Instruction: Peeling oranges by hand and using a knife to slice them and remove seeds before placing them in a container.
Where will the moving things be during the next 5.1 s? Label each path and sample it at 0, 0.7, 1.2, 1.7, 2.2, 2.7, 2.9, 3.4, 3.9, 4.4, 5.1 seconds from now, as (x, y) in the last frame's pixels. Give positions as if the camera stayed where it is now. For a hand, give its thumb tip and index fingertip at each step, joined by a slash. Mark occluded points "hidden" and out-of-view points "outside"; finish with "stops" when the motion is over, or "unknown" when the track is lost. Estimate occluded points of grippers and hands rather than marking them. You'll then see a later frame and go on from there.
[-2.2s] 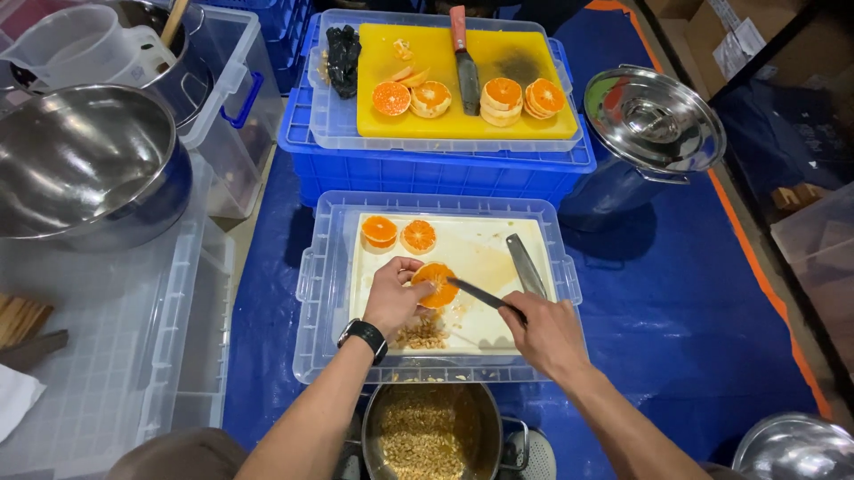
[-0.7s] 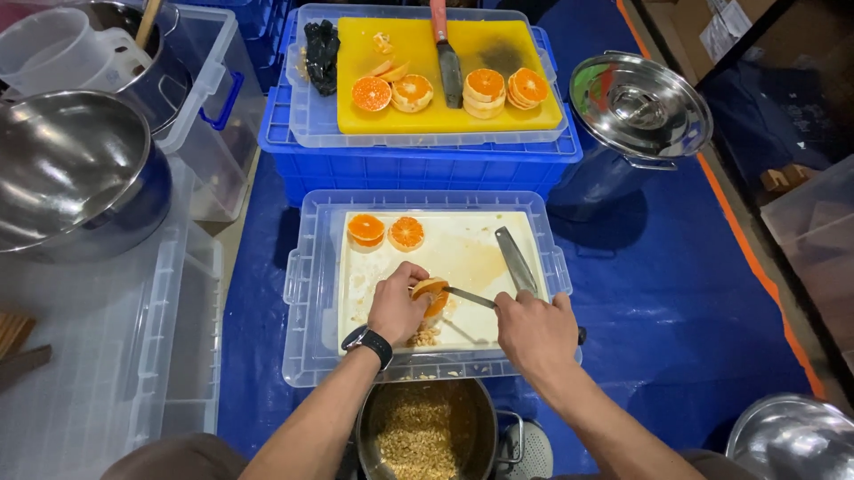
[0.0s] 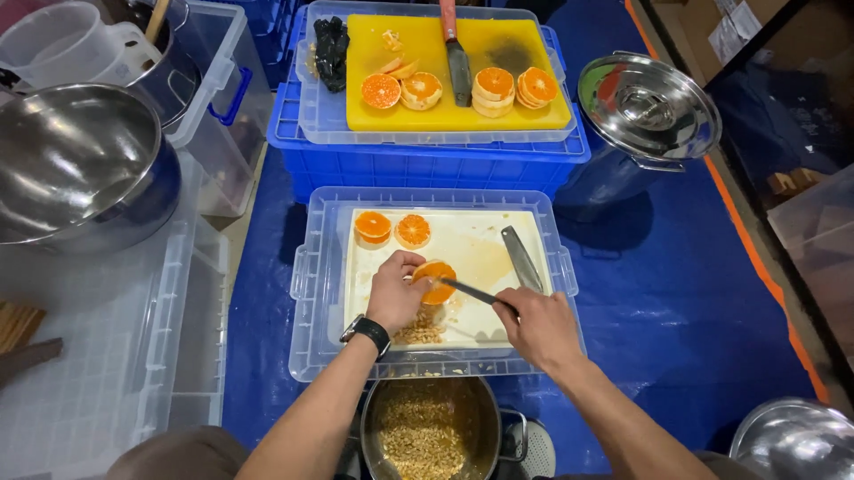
small black-handled knife: (494, 300) (496, 303) (502, 292) (495, 298) (496, 297) (500, 297) (496, 301) (495, 304) (482, 319) (485, 316) (498, 309)
left hand: (424, 279)/(419, 264) (421, 272)/(407, 258) (431, 279)/(423, 261) (433, 277)/(425, 267) (433, 279)/(423, 263) (434, 280)/(425, 267) (437, 281)/(426, 267) (434, 284)/(426, 268) (425, 293)/(417, 279) stops
right hand: (502, 304)/(497, 308) (501, 302)/(502, 305) (504, 297)/(506, 301) (497, 299)/(497, 310) (502, 300)/(499, 307) (506, 302)/(506, 311) (501, 304)/(502, 313) (503, 306)/(503, 317) (492, 330)/(493, 335) (493, 326)/(493, 337) (501, 318)/(506, 331)

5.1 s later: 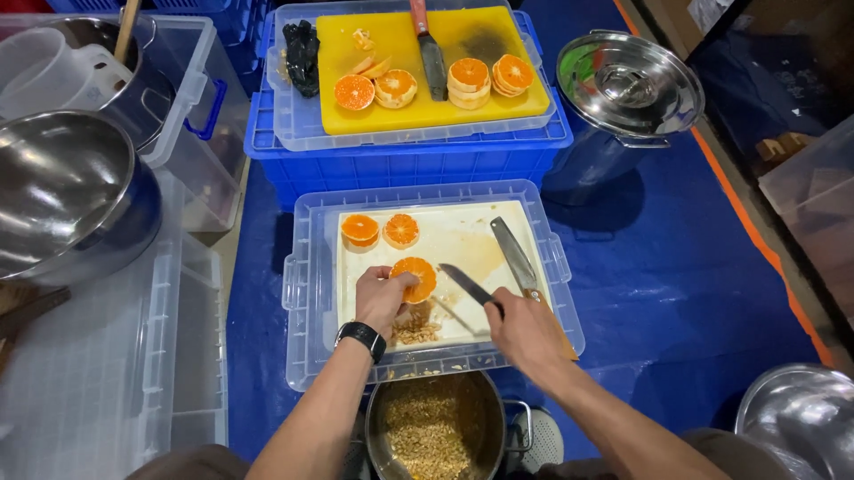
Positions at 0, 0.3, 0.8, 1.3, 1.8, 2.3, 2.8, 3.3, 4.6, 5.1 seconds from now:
right hand: (489, 306)/(496, 318) (491, 305)/(495, 317) (494, 301)/(496, 314) (493, 303)/(491, 315) (494, 307)/(496, 313) (486, 316)/(488, 326) (488, 309)/(486, 327) (499, 302)/(497, 311) (496, 292)/(496, 300) (494, 294)/(502, 312)

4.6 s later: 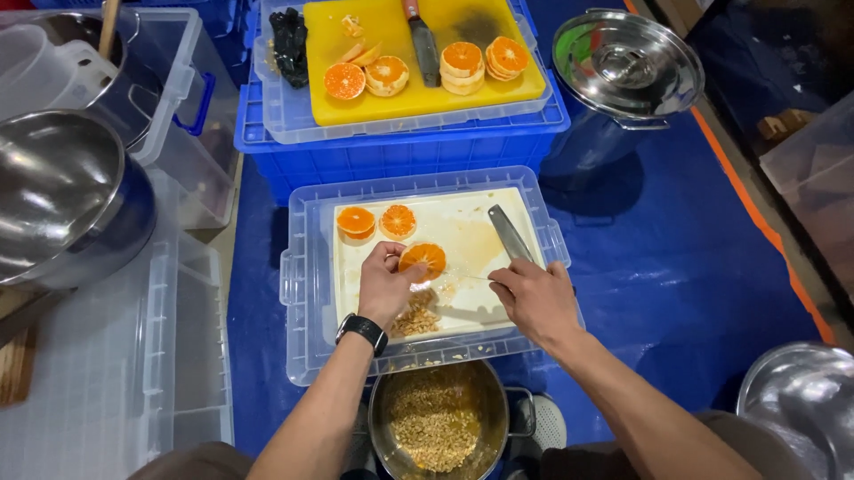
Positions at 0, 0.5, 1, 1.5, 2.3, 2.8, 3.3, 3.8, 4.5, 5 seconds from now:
round peeled orange slice: (422, 260) (421, 259) (414, 263) (416, 260) (425, 262) (414, 268) (396, 265) (429, 269) (423, 269) (423, 274)
left hand: (423, 268)/(409, 254) (423, 263)/(406, 252) (414, 258)/(400, 251) (420, 259)/(404, 253) (430, 265)/(410, 249) (410, 261)/(400, 256) (393, 252)/(383, 259) (438, 282)/(425, 254) (428, 272)/(420, 261) (427, 270)/(420, 265)
right hand: (493, 277)/(494, 285) (491, 279)/(501, 297) (515, 279)/(518, 290) (506, 289)/(500, 289) (491, 305)/(490, 308) (496, 301)/(491, 309) (505, 295)/(507, 303) (502, 298)/(501, 291) (501, 281)/(497, 283) (502, 277)/(495, 282)

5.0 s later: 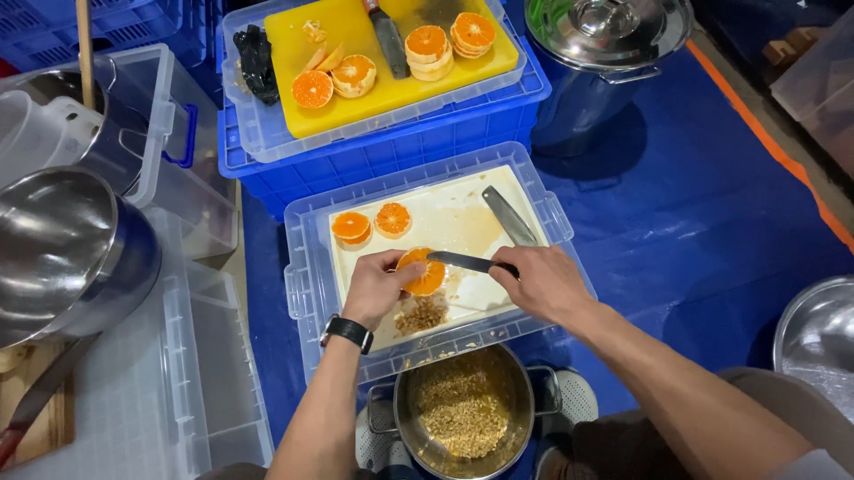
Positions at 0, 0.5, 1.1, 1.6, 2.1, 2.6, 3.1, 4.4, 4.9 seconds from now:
round peeled orange slice: (420, 272) (420, 274) (421, 270) (417, 261) (442, 255) (417, 258) (423, 263) (420, 266) (411, 258)
left hand: (423, 268)/(417, 263) (419, 271)/(419, 266) (417, 267)/(416, 259) (412, 257)/(413, 251) (436, 285)/(434, 254) (421, 266)/(399, 247) (426, 272)/(423, 255) (414, 262)/(417, 258) (410, 265)/(399, 258)

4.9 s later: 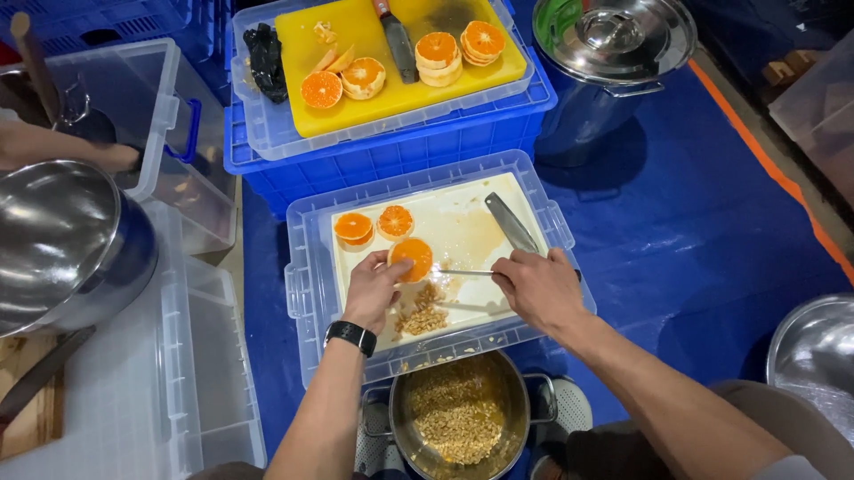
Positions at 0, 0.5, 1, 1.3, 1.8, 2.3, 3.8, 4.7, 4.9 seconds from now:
small black-handled knife: (496, 273) (500, 251) (486, 268) (488, 266) (499, 270) (494, 270) (490, 281) hidden hidden
large wooden-handled knife: (522, 237) (522, 237) (522, 237) (522, 237) (522, 237) (522, 237) (522, 237) outside outside
round peeled orange slice: (411, 259) (411, 254) (412, 251) (417, 254) (405, 256) (414, 271) (367, 224) stops
left hand: (409, 265)/(398, 258) (402, 251)/(403, 245) (404, 248)/(406, 241) (407, 252)/(408, 245) (414, 265)/(400, 244) (413, 289)/(399, 252) (376, 276)/(379, 254) (128, 348)/(116, 309) outside
right hand: (494, 269)/(502, 278) (502, 254)/(503, 257) (488, 266)/(491, 273) (488, 262)/(494, 270) (505, 266)/(508, 274) (497, 276)/(499, 277) (496, 299)/(507, 287) unknown

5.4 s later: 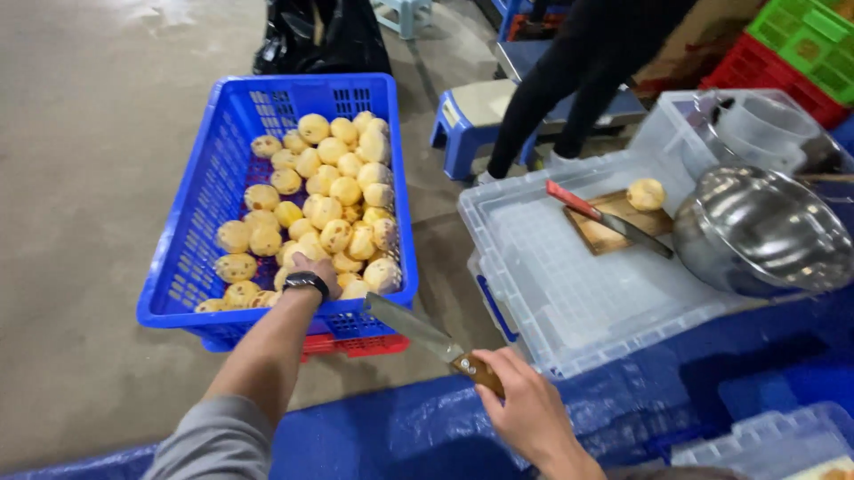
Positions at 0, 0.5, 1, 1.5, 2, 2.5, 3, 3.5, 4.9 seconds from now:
large wooden-handled knife: (440, 347) (527, 359) outside outside outside outside outside outside outside
pale whole peeled orange: (306, 256) (309, 255) (694, 310) outside outside outside outside outside outside
left hand: (329, 289)/(319, 275) (335, 260)/(320, 250) (674, 348)/(649, 338) outside outside outside outside outside outside
right hand: (485, 392)/(475, 356) (513, 371)/(511, 344) outside outside outside outside outside outside outside

